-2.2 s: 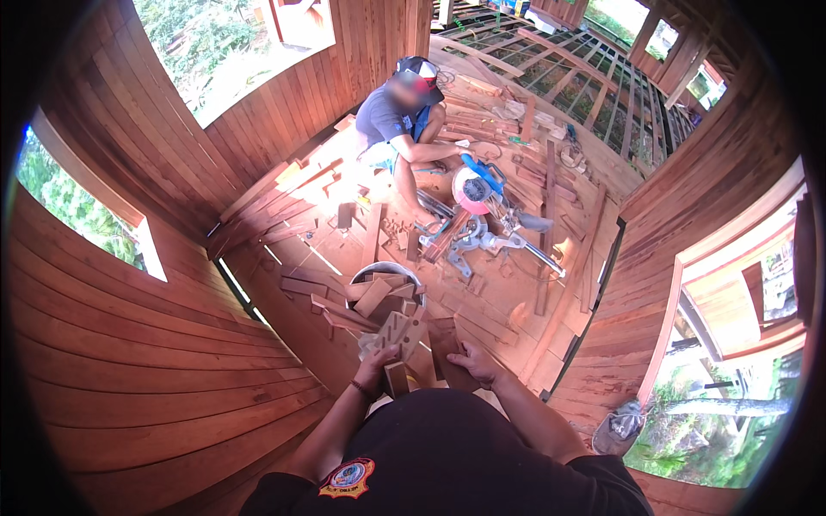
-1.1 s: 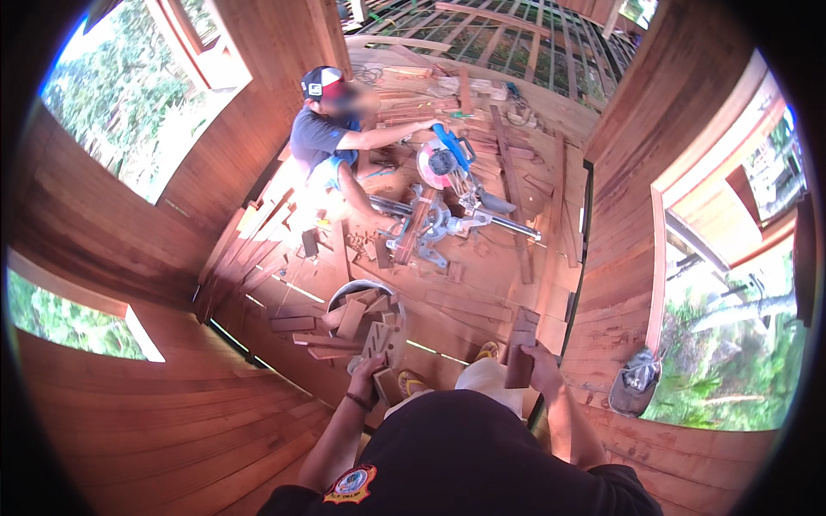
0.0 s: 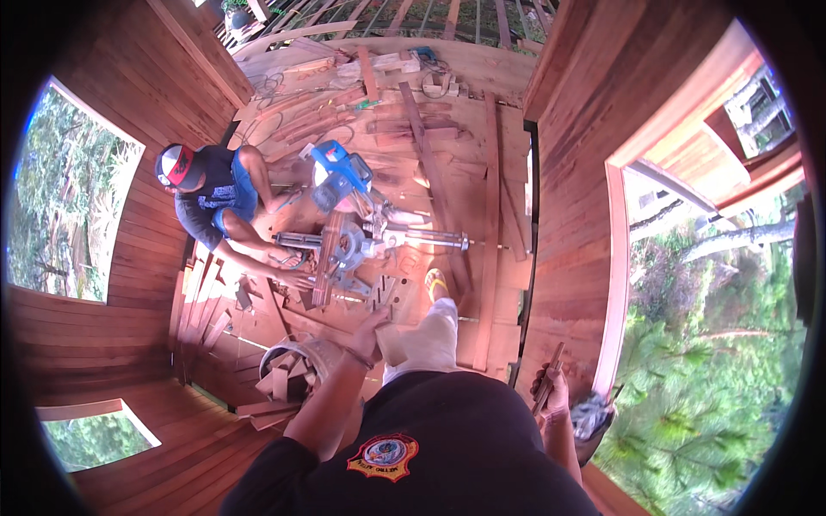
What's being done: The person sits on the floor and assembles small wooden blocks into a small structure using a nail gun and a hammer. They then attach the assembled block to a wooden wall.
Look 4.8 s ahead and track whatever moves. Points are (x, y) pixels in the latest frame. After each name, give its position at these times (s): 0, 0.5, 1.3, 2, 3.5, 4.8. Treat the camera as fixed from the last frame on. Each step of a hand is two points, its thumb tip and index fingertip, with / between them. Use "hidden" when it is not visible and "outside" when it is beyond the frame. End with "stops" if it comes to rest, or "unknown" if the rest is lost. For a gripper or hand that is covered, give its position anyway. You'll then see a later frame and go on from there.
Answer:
light wooden block with diagonal slots: (382, 292) (385, 185) (414, 56) (432, 20) (404, 5) (324, 9)
light wooden block with round holes: (401, 295) (402, 185) (427, 58) (442, 20) (405, 3) (324, 8)
plain small wooden block: (390, 343) (396, 230) (432, 76) (444, 33) (425, 4) (341, 1)
thin reddish-brown wooden board: (549, 378) (576, 277) (561, 128) (530, 58) hidden outside
left hand: (383, 306)/(395, 309) (381, 197)/(392, 203) (417, 61)/(425, 66) (434, 22)/(438, 26) (410, 2)/(414, 7) (329, 4)/(332, 9)
right hand: (551, 369)/(545, 366) (573, 265)/(573, 272) (555, 117)/(555, 121) (529, 47)/(528, 49) outside/(476, 0) outside

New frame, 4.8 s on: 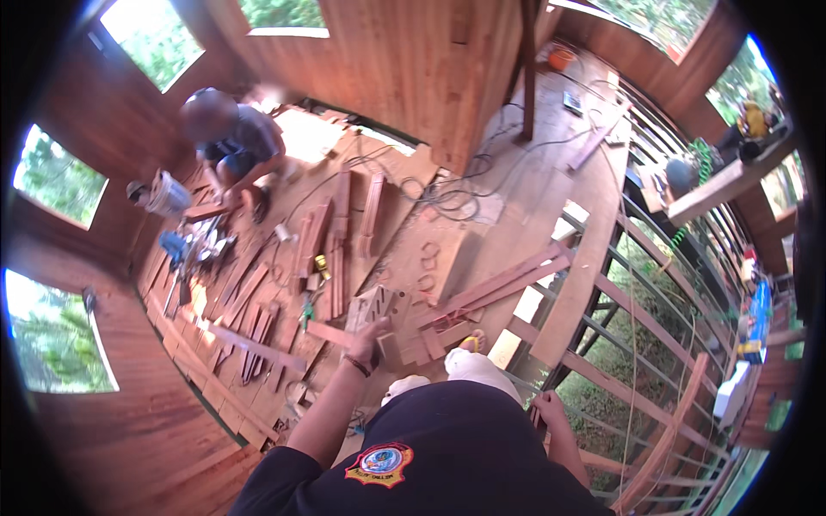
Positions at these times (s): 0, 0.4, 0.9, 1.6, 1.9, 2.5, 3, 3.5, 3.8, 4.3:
light wooden block with diagonal slots: (370, 306) (498, 222) (557, 157) (573, 95) (588, 69) (582, 57) (569, 49) (559, 52) (546, 84) (538, 96)
light wooden block with round holes: (390, 307) (513, 231) (566, 170) (579, 105) (594, 79) (588, 63) (574, 54) (564, 57) (552, 88) (540, 99)
plain small wooden block: (388, 348) (505, 266) (558, 178) (577, 101) (594, 78) (592, 59) (580, 53) (570, 54) (558, 81) (543, 97)
thin reddish-brown wooden board: (537, 415) (601, 330) (596, 200) (607, 133) (618, 109) (609, 80) (585, 64) (578, 74) (576, 93) (552, 106)
thin dark brown wooden board: hidden hidden (635, 107) (635, 58) (638, 46) hidden hidden hidden hidden hidden
left hand: (379, 322)/(384, 323) (498, 235)/(501, 247) (556, 164)/(555, 176) (572, 98)/(575, 108) (590, 72)/(590, 79) (585, 58)/(587, 65) (572, 50)/(574, 57) (565, 52)/(562, 61) (551, 84)/(546, 89) (540, 96)/(531, 99)
right hand: (532, 400)/(538, 400) (595, 308)/(595, 294) (588, 178)/(584, 175) (616, 128)/(606, 126) (620, 103)/(614, 105) (611, 77)/(607, 80) (586, 61)/(584, 66) (579, 70)/(577, 76) (576, 90)/(577, 95) (555, 106)/(554, 107)

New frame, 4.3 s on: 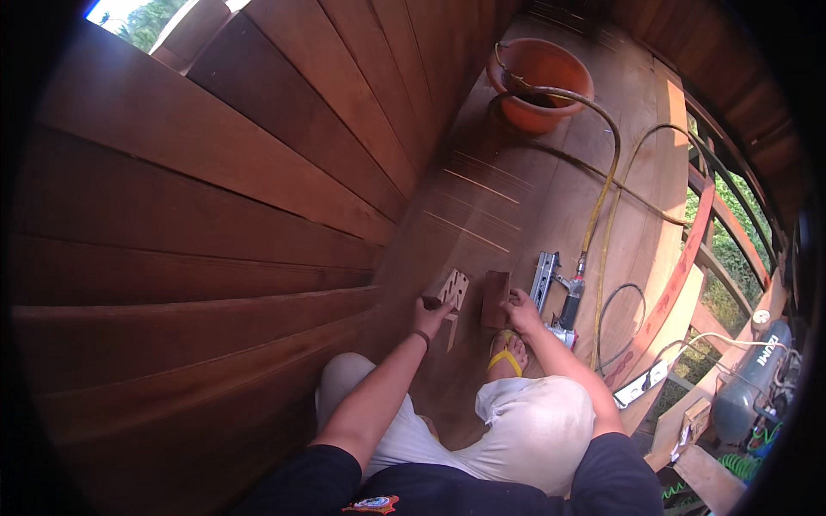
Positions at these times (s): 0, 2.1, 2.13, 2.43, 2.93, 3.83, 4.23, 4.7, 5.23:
light wooden block with diagonal slots: (449, 289) (457, 309) (458, 310) (454, 304) (458, 304) (465, 305) (475, 310) stops
plain small wooden block: (447, 332) (433, 249) stops
thin reddish-brown wooden board: (496, 299) (497, 300) (496, 300) (478, 306) (467, 308) (479, 312) (488, 302) (480, 293) (458, 305)
thin dark brown wooden board: hidden (483, 299) (499, 293) stops
left hand: (451, 301)/(433, 297) (450, 315)/(440, 298) (450, 316)/(440, 299) (452, 314)/(446, 297) (455, 311)/(448, 298) (467, 314)/(460, 297) stops
right hand: (501, 306)/(505, 294) (491, 314)/(504, 304) (492, 313)/(502, 306) (485, 322)/(484, 316) (472, 326)/(477, 308) (483, 316)/(485, 297) (492, 310)/(474, 312) (494, 310)/(477, 310) (472, 329)/(479, 303)

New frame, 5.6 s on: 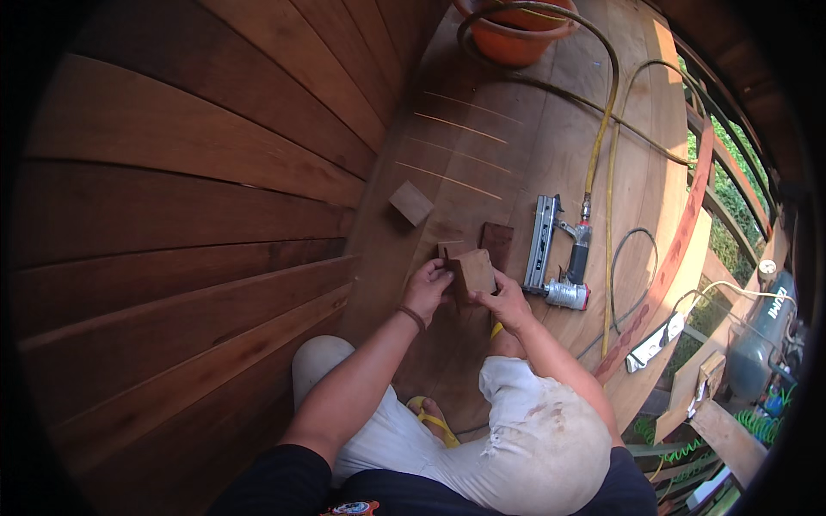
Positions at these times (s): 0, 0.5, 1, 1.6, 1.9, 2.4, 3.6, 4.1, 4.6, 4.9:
light wooden block with diagonal slots: (474, 275) (475, 268) (418, 269) (221, 338) (227, 342) (257, 336) (246, 328) (255, 328) (254, 345) (259, 349)
thin reddish-brown wooden board: (449, 264) (451, 253) (383, 222) (175, 280) (177, 281) (208, 270) (207, 271) (214, 273) (216, 301) (217, 300)
left hand: (452, 272)/(450, 262) (455, 276)/(453, 258) (411, 297)/(376, 231) (225, 394)/(183, 309) (235, 378)/(208, 303) (257, 395)/(216, 309) (239, 360)/(214, 308) (223, 356)/(220, 310) (234, 357)/(246, 325) (234, 360)/(242, 329)
right hand: (471, 294)/(474, 267) (468, 296)/(481, 255) (452, 317)/(441, 237) (277, 375)/(253, 290) (274, 397)/(253, 315) (294, 371)/(286, 291) (273, 370)/(281, 291) (284, 364)/(285, 292) (279, 384)/(270, 318) (283, 389)/(270, 325)

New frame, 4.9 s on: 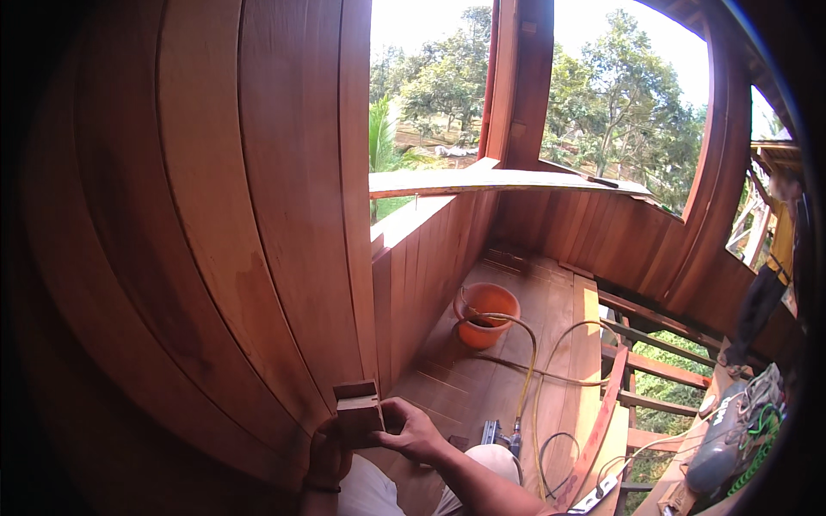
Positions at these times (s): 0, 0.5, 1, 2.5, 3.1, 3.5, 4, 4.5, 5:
left hand: (336, 423)/(348, 413) (336, 420)/(347, 407) (348, 422)/(356, 408) (338, 415)/(357, 402) (352, 428)/(360, 409) (365, 432)/(366, 406) (346, 425)/(360, 409) stops

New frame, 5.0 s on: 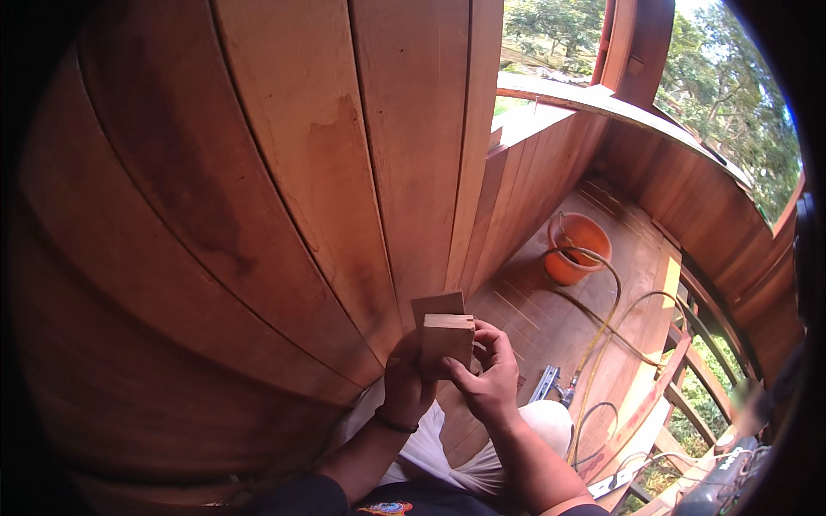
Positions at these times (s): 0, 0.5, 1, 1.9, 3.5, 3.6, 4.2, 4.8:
light wooden block with diagonal slots: (448, 344) (453, 348) (463, 342) (448, 345) (483, 329) (484, 328) (483, 324) (486, 321)
thin reddish-brown wooden board: (438, 307) (440, 311) (449, 309) (445, 302) (492, 289) (493, 289) (494, 285) (497, 281)
right hand: (445, 359)/(471, 334) (442, 363)/(467, 342) (448, 359)/(478, 328) (454, 356)/(468, 331) (481, 338)/(506, 306) (482, 338)/(507, 306) stops

